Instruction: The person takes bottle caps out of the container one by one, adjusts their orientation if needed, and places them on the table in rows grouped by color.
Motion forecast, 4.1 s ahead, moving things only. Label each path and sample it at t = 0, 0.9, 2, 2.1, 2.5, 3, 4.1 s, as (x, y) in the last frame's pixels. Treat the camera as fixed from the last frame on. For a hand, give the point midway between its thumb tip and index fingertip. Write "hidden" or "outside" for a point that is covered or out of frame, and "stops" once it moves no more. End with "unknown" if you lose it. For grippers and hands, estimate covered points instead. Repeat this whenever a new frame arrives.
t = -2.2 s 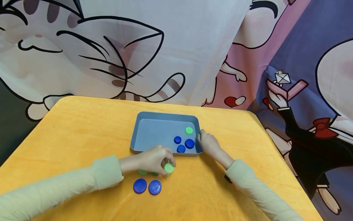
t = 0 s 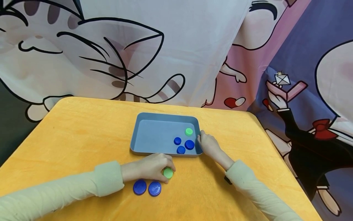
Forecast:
left hand: (172, 179) (178, 165) (184, 138) (184, 136) (184, 132) (182, 141) (181, 143)

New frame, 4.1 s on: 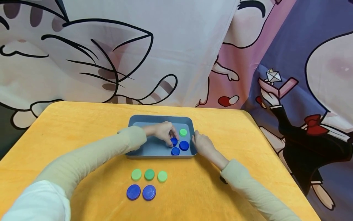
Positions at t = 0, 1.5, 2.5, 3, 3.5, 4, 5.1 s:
small blue bottle cap: (174, 141) (173, 155) (168, 186) (164, 193) stops
left hand: (175, 144) (176, 159) (171, 190) (168, 200) (166, 200) (165, 203) (168, 201)

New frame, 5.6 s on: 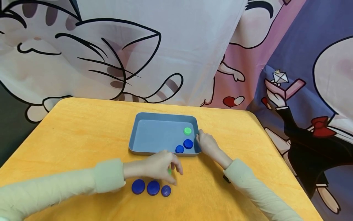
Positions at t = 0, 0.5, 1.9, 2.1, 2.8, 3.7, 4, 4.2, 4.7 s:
left hand: (179, 182) (186, 161) (192, 129) (191, 129) (191, 131) (191, 133) stops

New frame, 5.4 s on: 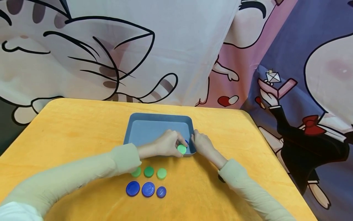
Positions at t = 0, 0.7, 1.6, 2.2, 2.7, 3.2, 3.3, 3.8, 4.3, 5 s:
light green bottle cap: (182, 149) (177, 168) (175, 172) stops
left hand: (185, 152) (180, 171) (178, 177) (178, 179) (181, 176) (183, 159) (182, 155) (179, 146) (176, 150) (177, 152)

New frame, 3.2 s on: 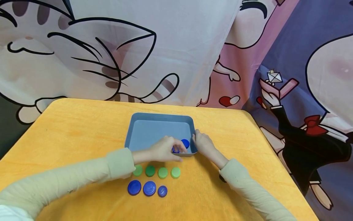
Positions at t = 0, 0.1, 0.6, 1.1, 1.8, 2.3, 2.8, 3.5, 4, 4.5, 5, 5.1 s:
medium blue bottle cap: (175, 150) (175, 150) (175, 150) (176, 149) (177, 149) (178, 144) (179, 149) (179, 178) (177, 190) stops
left hand: (184, 158) (183, 154) (180, 146) (177, 150) (178, 152) (180, 147) (181, 153) (182, 182) (180, 193) stops

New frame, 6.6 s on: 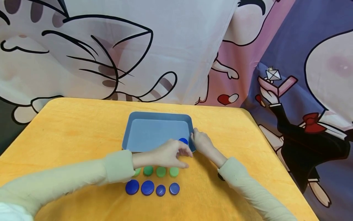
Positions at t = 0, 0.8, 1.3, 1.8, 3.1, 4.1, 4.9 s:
large blue bottle cap: (183, 141) (183, 141) (184, 142) (184, 142) (183, 142) (184, 149) (191, 180)
left hand: (190, 164) (188, 136) (185, 141) (185, 144) (185, 144) (187, 152) (193, 185)

